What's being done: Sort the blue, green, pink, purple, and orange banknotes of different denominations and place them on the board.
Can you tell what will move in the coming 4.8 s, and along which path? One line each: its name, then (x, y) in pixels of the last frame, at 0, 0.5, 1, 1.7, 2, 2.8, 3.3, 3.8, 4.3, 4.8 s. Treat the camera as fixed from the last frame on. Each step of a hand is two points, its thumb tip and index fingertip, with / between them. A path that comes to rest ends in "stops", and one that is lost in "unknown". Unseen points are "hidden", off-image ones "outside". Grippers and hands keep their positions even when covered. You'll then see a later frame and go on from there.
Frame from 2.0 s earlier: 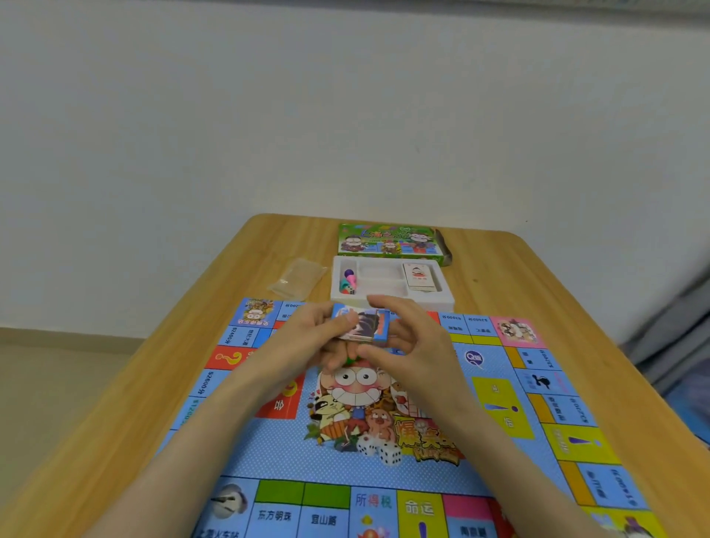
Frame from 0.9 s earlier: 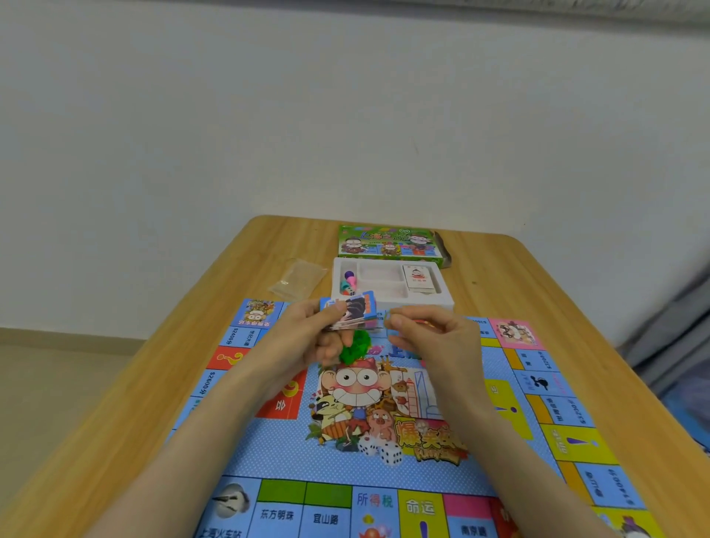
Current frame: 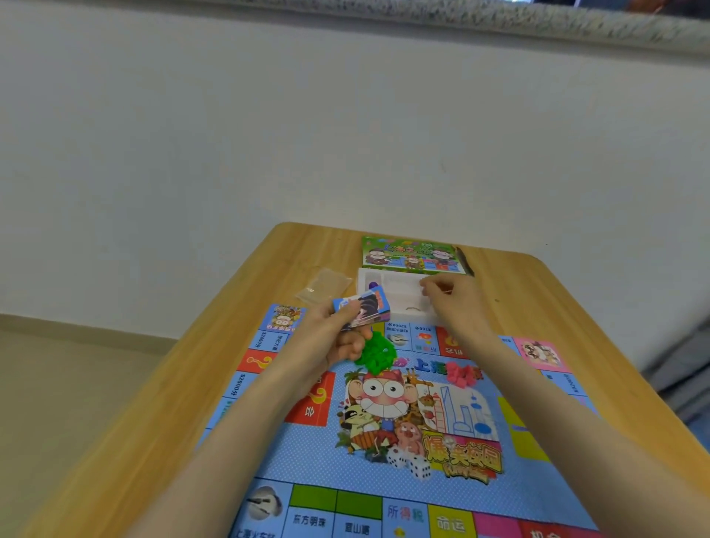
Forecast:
stack of play banknotes: (363, 307) (386, 346) (389, 341) (354, 362) (334, 334) (344, 343) (357, 362) (326, 334) (330, 337) (333, 341)
blue 10000 banknote: hidden hidden hidden (384, 379) (375, 440) (362, 472) (362, 472) (362, 472) hidden hidden
blue 10000 banknote: hidden hidden hidden hidden hidden hidden (375, 368) (351, 433) (354, 447) (352, 459)
left hand: (359, 303)/(368, 314) (388, 293)/(416, 339) (403, 331)/(419, 336) (373, 354)/(384, 348) (346, 319)/(355, 325) (361, 330)/(370, 331) (379, 357)/(390, 351) (346, 318)/(352, 324) (351, 320)/(358, 325) (356, 326)/(363, 328)
right hand: (429, 281)/(418, 283) (389, 346)/(384, 339) (396, 333)/(402, 316) (388, 348)/(390, 341) (361, 402)/(363, 400) (364, 360)/(386, 377) (387, 340)/(387, 353) (347, 402)/(353, 407) (334, 439)/(340, 395) (330, 437)/(354, 415)

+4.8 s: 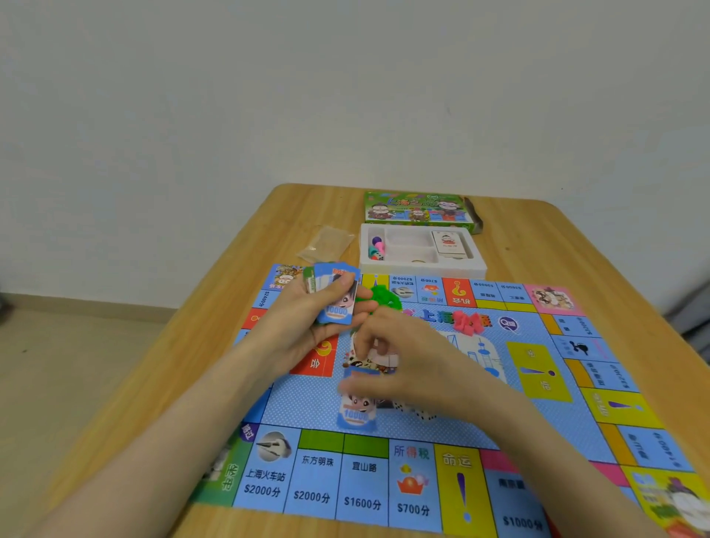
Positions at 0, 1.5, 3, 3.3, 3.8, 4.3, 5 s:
stack of play banknotes: (334, 293) (325, 291) (347, 314) (331, 292) (335, 293) (335, 289) (358, 315)
blue 10000 banknote: (357, 404) (357, 422) hidden hidden hidden hidden hidden
blue 10000 banknote: hidden (361, 381) (359, 401) (359, 401) hidden hidden hidden
blue 10000 banknote: hidden hidden (379, 312) (375, 351) (363, 401) (361, 401) (362, 408)
left hand: (356, 277)/(364, 278) (340, 268)/(349, 276) (372, 279)/(384, 300) (350, 270)/(352, 274) (347, 284)/(347, 279) (351, 283)/(362, 275) (383, 315)/(393, 301)
right hand: (334, 383)/(357, 362) (355, 352)/(359, 347) (392, 289)/(398, 302) (372, 321)/(370, 321) (348, 374)/(360, 366) (341, 425)/(326, 363) (383, 299)/(392, 305)

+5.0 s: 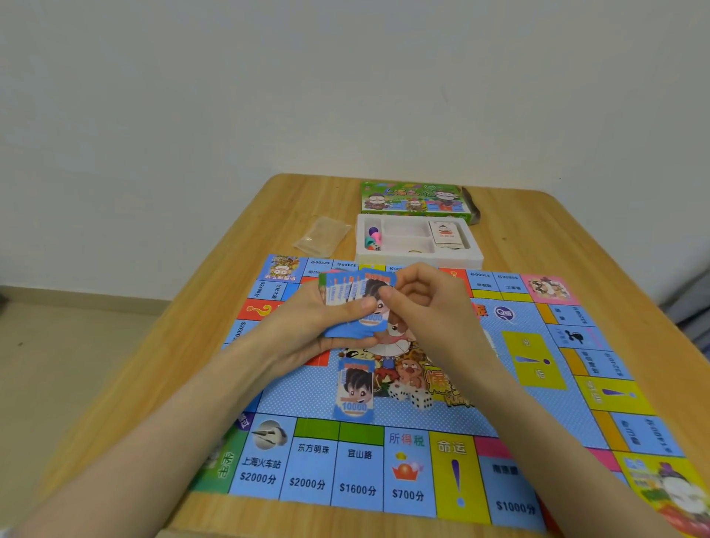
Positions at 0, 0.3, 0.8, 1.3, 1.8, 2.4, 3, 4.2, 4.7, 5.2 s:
stack of play banknotes: (353, 304) (349, 300) (352, 305) (324, 277) (328, 281) (326, 280) (339, 292) (314, 279) (329, 287) (335, 299)
blue 10000 banknote: (376, 301) (393, 286) (384, 301) (361, 363) (358, 382) (357, 392) stops
blue 10000 banknote: hidden hidden hidden hidden hidden hidden hidden (354, 366) (369, 308) (376, 294)
left hand: (378, 304)/(388, 290) (373, 294)/(382, 284) (379, 303)/(389, 288) (334, 262)/(347, 264) (340, 265)/(353, 267) (339, 266)/(352, 267) (362, 285)/(367, 278) (340, 260)/(346, 264) (356, 274)/(358, 280) (361, 284)/(381, 285)
right hand: (379, 288)/(387, 294) (401, 274)/(393, 264) (390, 279)/(391, 287) (362, 349)/(355, 331) (347, 371)/(355, 348) (343, 426)/(325, 349) (370, 284)/(384, 302) (352, 340)/(355, 335) (385, 286)/(388, 289) (394, 276)/(395, 276)

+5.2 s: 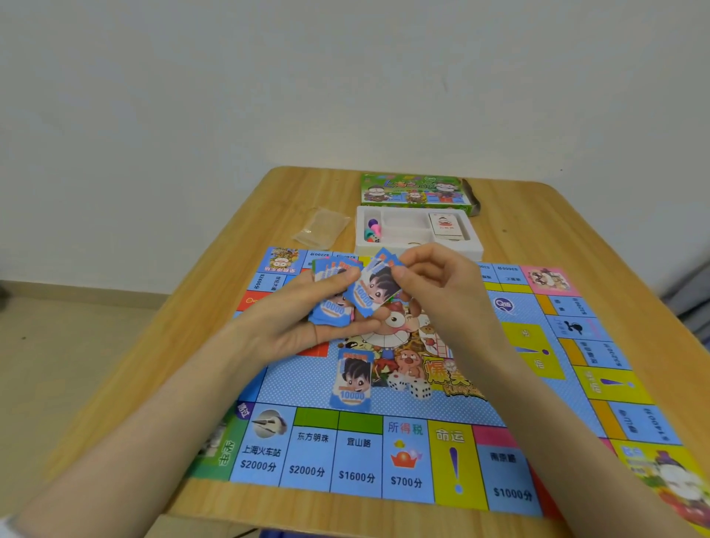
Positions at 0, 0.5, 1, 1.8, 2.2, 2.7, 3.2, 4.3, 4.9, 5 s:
stack of play banknotes: (334, 289) (340, 297) (343, 302) (325, 278) (322, 277) (326, 271) (355, 302) (344, 295) (343, 284) (330, 274)
blue 10000 banknote: (375, 284) (381, 294) (384, 300) (353, 379) stops
blue 10000 banknote: hidden hidden hidden hidden hidden hidden (381, 302) (385, 292) (399, 280) (390, 300)
left hand: (360, 275)/(380, 276) (366, 284)/(384, 278) (369, 292)/(390, 281) (347, 254)/(350, 265) (342, 254)/(349, 261) (343, 265)/(358, 259) (378, 305)/(391, 287) (372, 290)/(381, 283) (364, 276)/(371, 267) (351, 264)/(360, 258)
right hand: (393, 266)/(394, 266) (393, 260)/(387, 257) (392, 252)/(393, 279) (337, 345)/(349, 351) (337, 407)/(329, 336) (343, 317)/(366, 321) (373, 279)/(384, 272) (390, 270)/(405, 277) (405, 261)/(411, 261) (391, 281)/(398, 278)

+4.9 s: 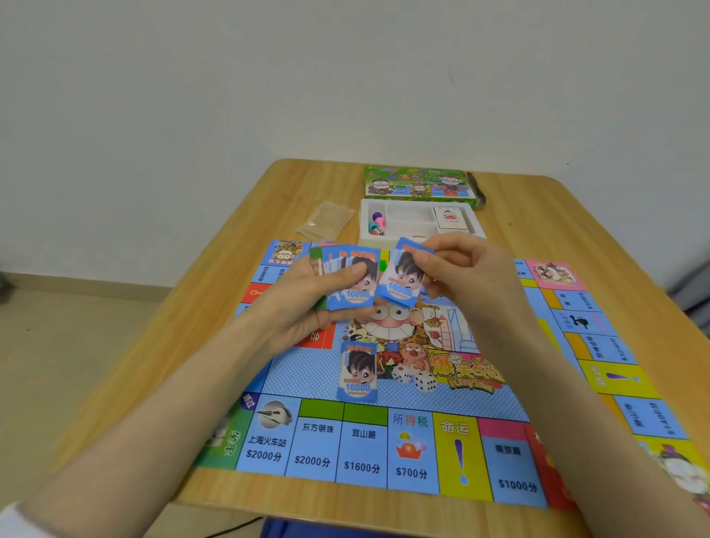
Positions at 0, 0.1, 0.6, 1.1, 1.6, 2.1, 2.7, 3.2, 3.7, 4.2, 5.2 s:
stack of play banknotes: (348, 276) (335, 266) (336, 267) (331, 265) (349, 282) (343, 278) (331, 267) (330, 257) (354, 286) (357, 286) (345, 269)
blue 10000 banknote: (405, 273) (396, 293) (359, 369) (359, 372) (357, 372) (357, 372) hidden hidden hidden hidden hidden
blue 10000 banknote: hidden hidden hidden hidden hidden (393, 298) (357, 371) stops
blue 10000 banknote: hidden hidden hidden hidden hidden hidden hidden hidden (384, 279) (405, 272) (367, 363)
left hand: (369, 269)/(376, 259) (357, 256)/(365, 250) (358, 256)/(366, 249) (353, 253)/(363, 249) (374, 275)/(381, 266) (354, 235)/(374, 266) (341, 231)/(363, 251) (346, 256)/(355, 244) (380, 291)/(384, 275) (381, 289)/(387, 275) (366, 273)/(367, 258)
right hand: (411, 254)/(417, 253) (397, 273)/(404, 270) (354, 344)/(368, 337) (342, 407)/(331, 344) (386, 251)/(394, 287) (391, 272)/(398, 276) (342, 356)/(343, 331) (341, 399)/(330, 343) (377, 275)/(389, 279) (401, 259)/(402, 255) (349, 361)/(360, 348)

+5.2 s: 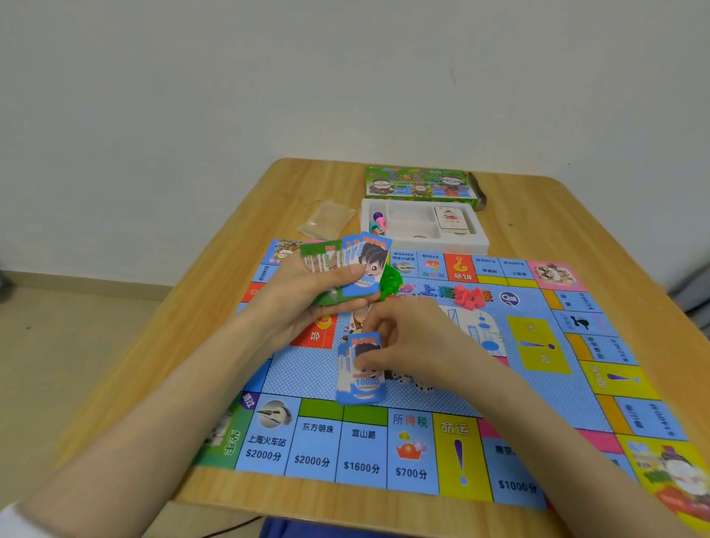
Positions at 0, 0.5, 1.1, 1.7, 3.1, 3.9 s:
stack of play banknotes: (346, 268) (345, 266) (338, 264) (357, 287) (343, 269) (357, 287)
blue 10000 banknote: (367, 363) (361, 370) (357, 374) (357, 374) hidden hidden
blue 10000 banknote: hidden hidden hidden (392, 283) (361, 373) (354, 370)
left hand: (366, 272)/(368, 257) (366, 270)/(367, 255) (362, 266)/(361, 255) (380, 290)/(383, 274) (364, 271)/(364, 253) (380, 291)/(383, 275)
right hand: (349, 360)/(361, 348) (339, 420)/(323, 337) (343, 300)/(374, 320) (393, 272)/(400, 261) (344, 399)/(336, 338) (384, 268)/(398, 271)

